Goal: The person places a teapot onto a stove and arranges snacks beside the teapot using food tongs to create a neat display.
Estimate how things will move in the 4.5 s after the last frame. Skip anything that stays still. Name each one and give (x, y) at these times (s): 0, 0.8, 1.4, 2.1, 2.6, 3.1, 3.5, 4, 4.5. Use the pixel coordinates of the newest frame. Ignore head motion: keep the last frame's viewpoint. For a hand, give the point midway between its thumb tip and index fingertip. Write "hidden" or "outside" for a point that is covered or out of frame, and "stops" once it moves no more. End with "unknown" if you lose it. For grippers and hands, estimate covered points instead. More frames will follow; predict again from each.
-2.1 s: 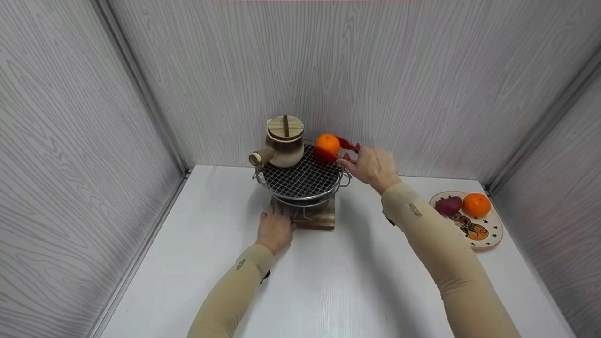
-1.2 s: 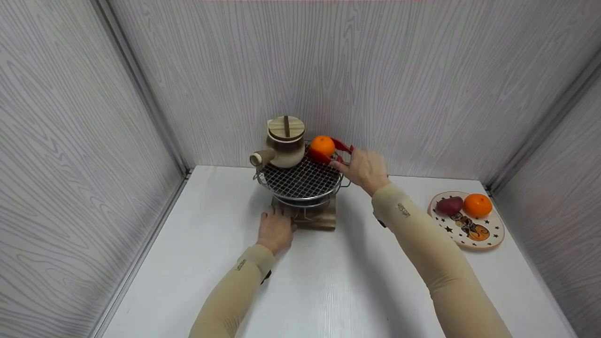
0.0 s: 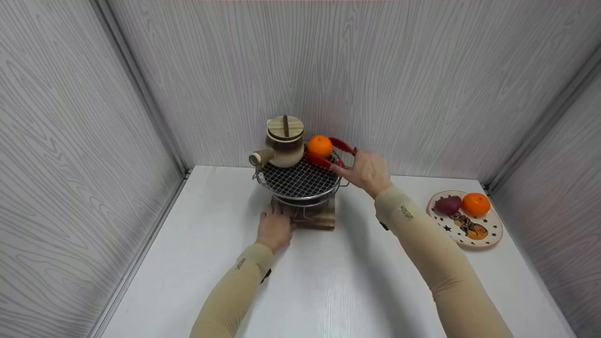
red-tipped food tongs: (339, 157) (347, 158) (358, 158) (367, 160) (376, 160) (385, 163) (389, 166) (401, 171) (408, 177)
right hand: (340, 165) (349, 164) (360, 161) (368, 162) (377, 163) (384, 165) (389, 170) (399, 175) (406, 178)

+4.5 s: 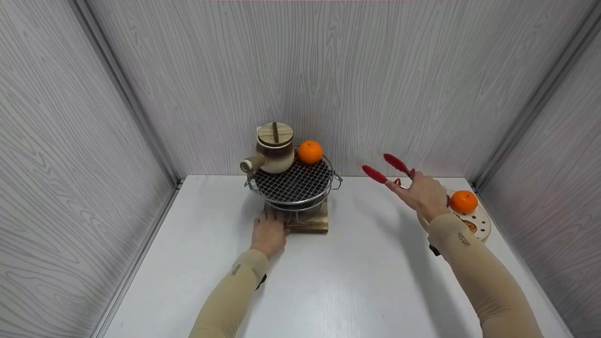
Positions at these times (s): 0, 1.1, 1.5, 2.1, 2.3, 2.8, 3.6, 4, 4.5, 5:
red-tipped food tongs: (397, 177) (426, 191) (437, 194) (448, 197) (451, 198) (459, 202) (475, 207) (479, 212) stops
right hand: (395, 179) (421, 194) (433, 195) (446, 199) (448, 201) (456, 207) (467, 214) (475, 217) (472, 222) (473, 226)

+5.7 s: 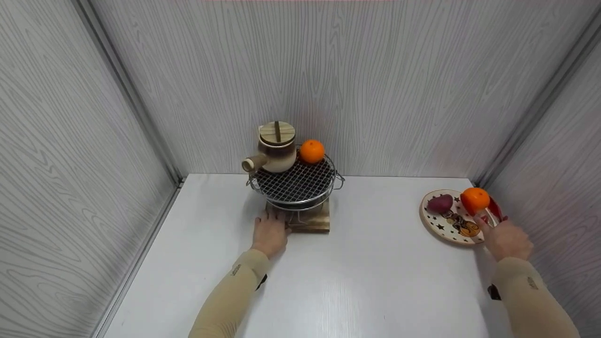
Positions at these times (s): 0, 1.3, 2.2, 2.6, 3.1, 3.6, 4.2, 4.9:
red-tipped food tongs: (487, 215) (468, 197) (440, 191) (427, 190) (410, 185) (399, 181) (371, 182) (350, 180)
orange: (475, 199) (450, 178) (418, 171) (404, 170) (386, 167) (372, 164) (343, 168) (325, 169)
right hand: (480, 227) (467, 202) (437, 200) (424, 198) (409, 194) (396, 187) (370, 187) (348, 184)

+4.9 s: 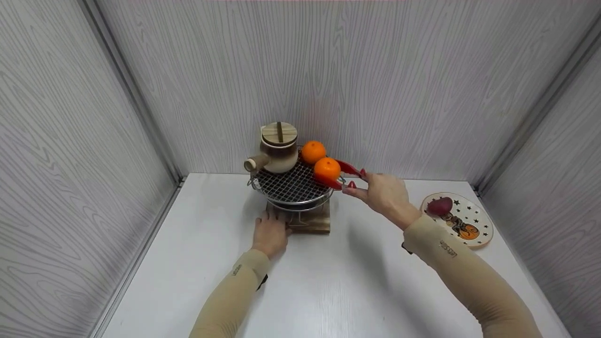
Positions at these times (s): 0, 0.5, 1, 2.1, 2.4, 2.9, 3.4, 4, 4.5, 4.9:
red-tipped food tongs: (351, 181) (346, 182) (346, 182) (361, 174) (369, 174) (384, 179) (398, 184) (413, 190) (424, 198) (432, 205)
right hand: (350, 185) (345, 187) (343, 185) (361, 179) (367, 178) (383, 183) (395, 187) (412, 197) (420, 203) (426, 209)

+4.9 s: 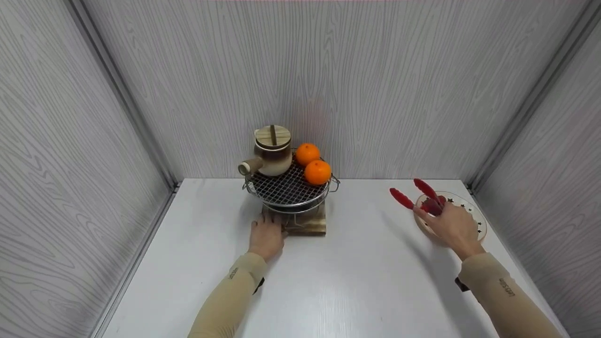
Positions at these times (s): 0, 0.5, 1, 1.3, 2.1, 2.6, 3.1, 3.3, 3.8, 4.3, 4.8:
red-tipped food tongs: (425, 204) (435, 212) (449, 216) (451, 217) (460, 224) (456, 223) (453, 218) (454, 219) (454, 215) (449, 206) (439, 200)
purple sweet potato: (433, 204) (433, 204) (433, 204) (433, 204) (438, 203) (440, 202) (441, 201) (443, 201) (444, 196) (436, 185) (422, 176)
right hand: (420, 208) (432, 220) (443, 225) (443, 225) (451, 233) (447, 231) (445, 226) (448, 226) (451, 223) (446, 214) (437, 209)

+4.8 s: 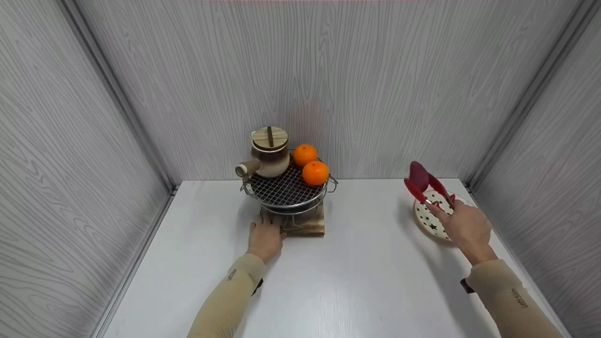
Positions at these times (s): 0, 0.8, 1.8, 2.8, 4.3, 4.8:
red-tipped food tongs: (437, 199) (411, 190) (373, 187) (327, 198) (317, 200) (320, 193)
purple sweet potato: (419, 176) (388, 168) (345, 168) (296, 182) (287, 187) (287, 187)
right hand: (435, 208) (409, 195) (372, 188) (325, 198) (320, 205) (323, 197)

